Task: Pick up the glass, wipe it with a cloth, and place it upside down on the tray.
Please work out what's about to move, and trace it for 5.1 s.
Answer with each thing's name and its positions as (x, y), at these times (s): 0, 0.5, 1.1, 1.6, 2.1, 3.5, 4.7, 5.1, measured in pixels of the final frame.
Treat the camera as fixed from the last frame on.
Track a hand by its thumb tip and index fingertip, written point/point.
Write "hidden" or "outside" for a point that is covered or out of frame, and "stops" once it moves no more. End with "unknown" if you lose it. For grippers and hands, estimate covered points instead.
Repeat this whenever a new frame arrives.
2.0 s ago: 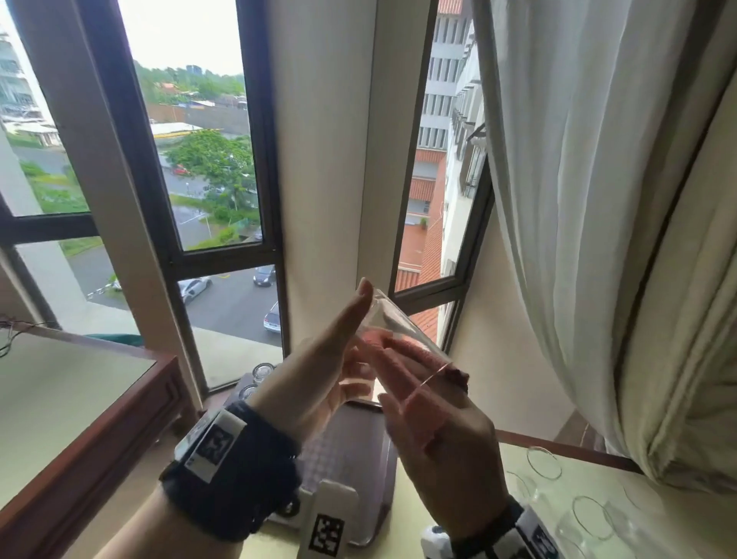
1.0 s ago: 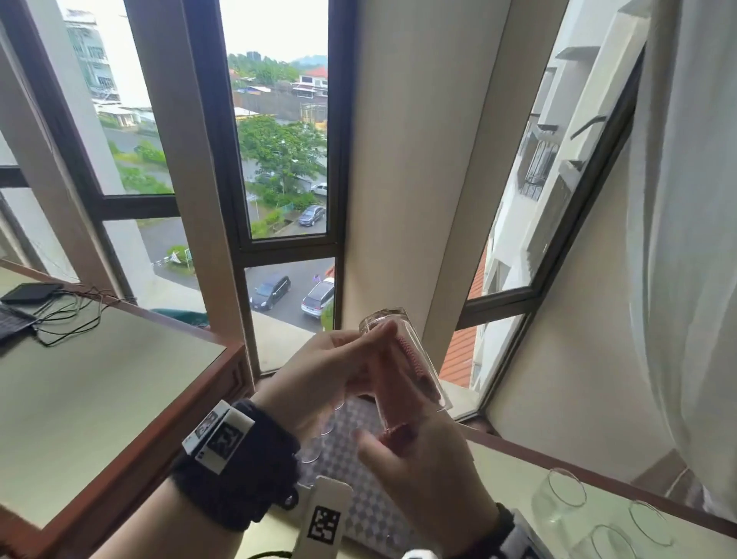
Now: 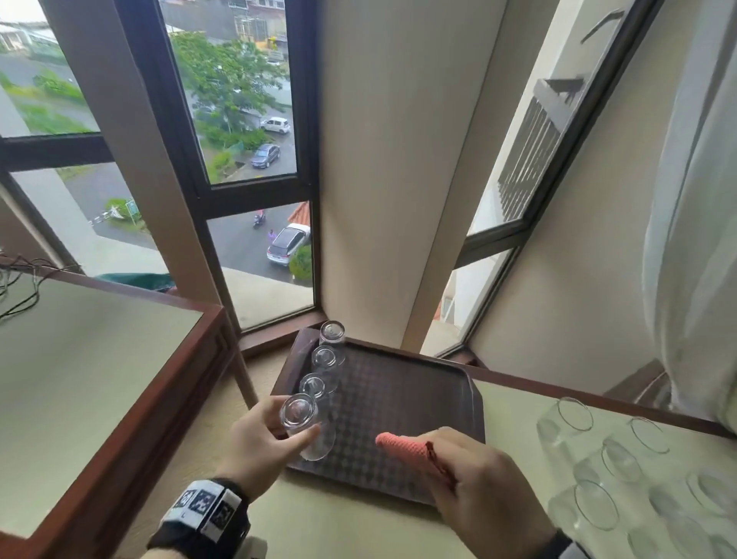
clear drinking glass: (306, 426) (300, 437) (290, 429) stops
clear drinking glass: (583, 508) (583, 508) (583, 508) (583, 508) (594, 502) (584, 354) (589, 300) (622, 335)
red cloth: (415, 453) (439, 468) (552, 494) outside outside (666, 312) (696, 329) outside
left hand: (320, 435)/(304, 410) (315, 448)/(303, 422) (396, 439)/(366, 410) (626, 545)/(594, 457) (623, 511)/(593, 465) (594, 281)/(596, 300) (609, 218)/(588, 262) (688, 301)/(610, 293)
right hand: (409, 461)/(389, 434) (435, 483)/(425, 455) (547, 505)/(546, 485) outside outside (656, 339)/(668, 268) outside/(642, 323) outside/(674, 326)

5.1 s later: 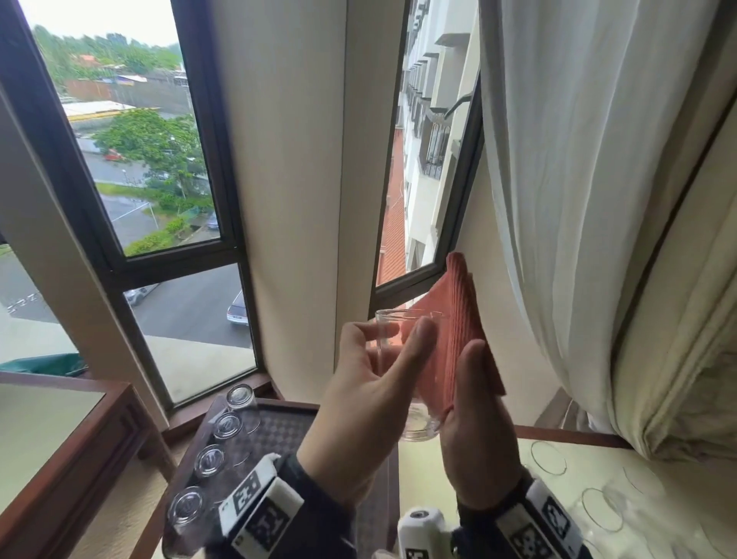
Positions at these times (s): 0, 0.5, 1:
clear drinking glass: (409, 372) (397, 359) (393, 339)
red cloth: (455, 334) (431, 362) (420, 375)
left hand: (432, 339)/(409, 335) (388, 319)/(406, 331) (382, 295)/(403, 298)
right hand: (468, 381)/(428, 361) (440, 396)/(392, 382) (434, 414)/(393, 371)

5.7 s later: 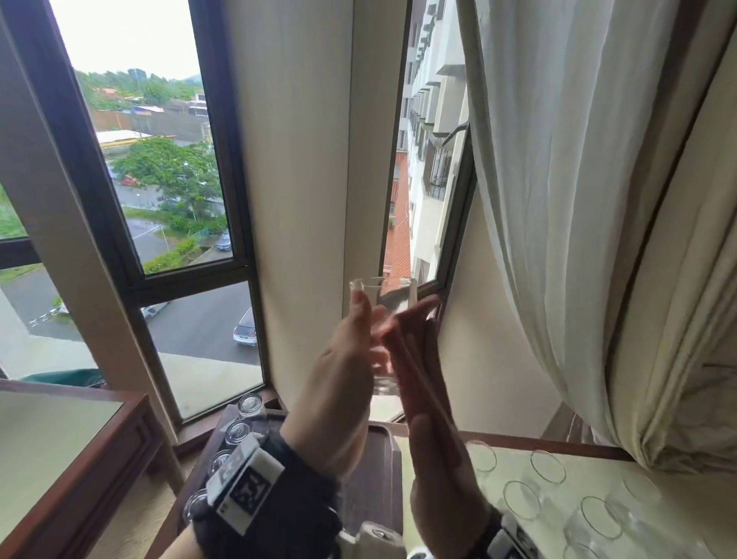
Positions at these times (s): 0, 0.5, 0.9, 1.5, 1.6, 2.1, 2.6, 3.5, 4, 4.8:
clear drinking glass: hidden (387, 336) (405, 349) (367, 304) (379, 309) (380, 328) (408, 350) (379, 337) (387, 366) (374, 320)
red cloth: hidden (409, 312) (438, 333) (376, 408) (388, 393) (450, 323) (459, 307) (437, 333) (431, 315) (428, 331)

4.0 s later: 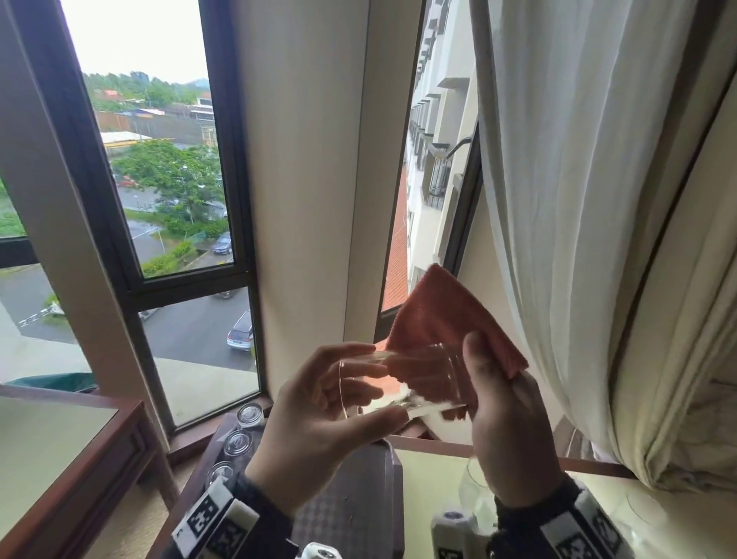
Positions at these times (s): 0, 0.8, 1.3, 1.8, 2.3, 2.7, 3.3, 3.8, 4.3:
clear drinking glass: (403, 383) (389, 334) (360, 319) (398, 329) (407, 365) (384, 351) (405, 392) (380, 345) (401, 368)
red cloth: (449, 332) (445, 348) (422, 357) (421, 384) (424, 396) (425, 389) (418, 404) (405, 376) (403, 375)
left hand: (399, 421)/(374, 354) (417, 364)/(373, 340) (381, 320)/(397, 327) (416, 336)/(429, 355) (413, 374)/(423, 383) (388, 353)/(405, 368) (412, 401)/(415, 399) (377, 338)/(390, 364) (401, 376)/(411, 376)
right hand: (463, 349)/(442, 364) (449, 370)/(420, 371) (414, 407)/(420, 350) (388, 417)/(396, 355) (412, 420)/(404, 378) (382, 450)/(387, 386) (387, 456)/(378, 372) (385, 434)/(374, 380) (374, 440)/(373, 376)

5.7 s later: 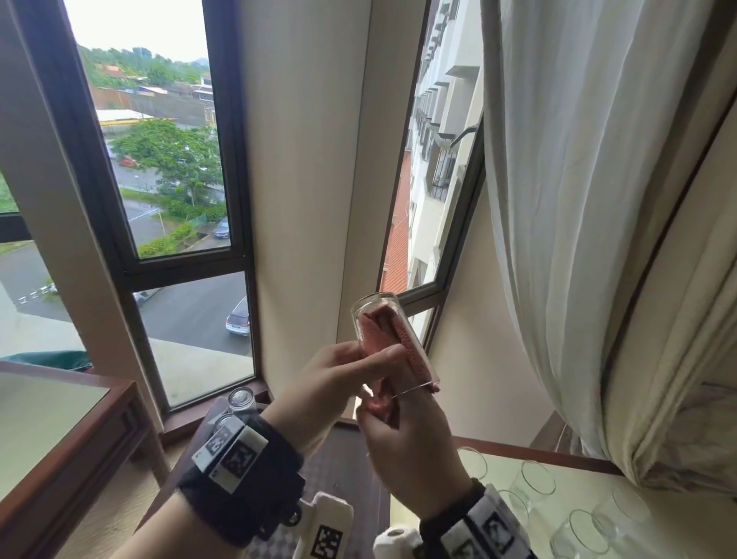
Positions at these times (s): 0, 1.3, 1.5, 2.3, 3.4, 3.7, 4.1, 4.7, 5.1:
clear drinking glass: (394, 346) (409, 357) (401, 344) (405, 352) (343, 361) (350, 384) (364, 373) (374, 368) (379, 368)
red cloth: (391, 355) (409, 365) (408, 358) (409, 360) (356, 377) (349, 395) (370, 383) (381, 379) (389, 396)
left hand: (402, 352)/(406, 370) (395, 337)/(416, 322) (401, 320)/(401, 340) (404, 326)/(407, 348) (344, 328)/(347, 346) (324, 362)/(354, 338) (363, 336)/(363, 360) (373, 328)/(375, 350) (357, 330)/(371, 323)
right hand: (365, 404)/(362, 359) (356, 424)/(366, 380) (373, 415)/(368, 366) (364, 411)/(368, 356) (318, 438)/(319, 364) (298, 461)/(306, 376) (345, 437)/(331, 378) (351, 434)/(342, 367) (415, 377)/(367, 353)

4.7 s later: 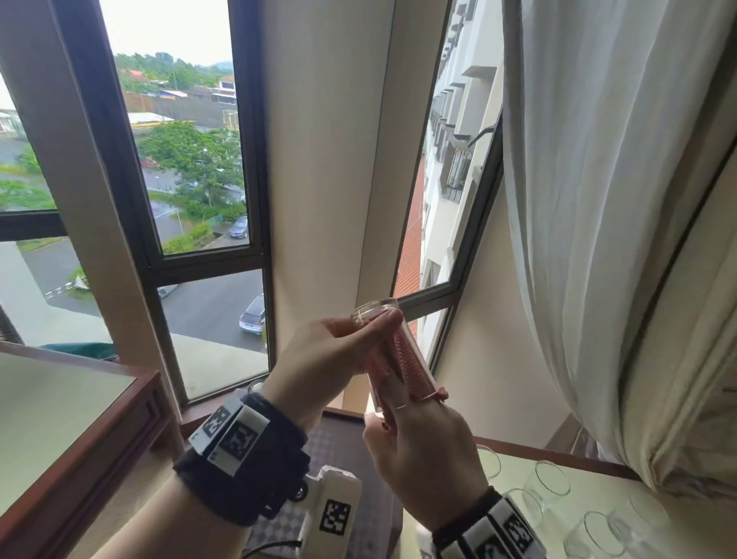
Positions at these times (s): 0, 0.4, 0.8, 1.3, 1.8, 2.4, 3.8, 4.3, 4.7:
clear drinking glass: (395, 357) (401, 356) (405, 365) (432, 359) (411, 357) (373, 341) (296, 411) (299, 402) (312, 403)
red cloth: (401, 368) (411, 381) (418, 383) (429, 368) (413, 368) (375, 349) (406, 489) (443, 497) (528, 517)
left hand: (395, 318)/(395, 341) (380, 319)/(391, 315) (380, 315)/(412, 351) (415, 339)/(426, 331) (399, 339)/(414, 337) (362, 326)/(372, 337) (308, 416)/(285, 402) (311, 407)/(285, 392) (452, 488)/(418, 437)
right hand: (372, 419)/(364, 356) (437, 364)/(389, 341) (381, 413)/(386, 367) (397, 428)/(396, 359) (384, 440)/(378, 347) (352, 404)/(354, 327) (411, 489)/(406, 474) (448, 488)/(444, 483) (524, 527)/(524, 493)

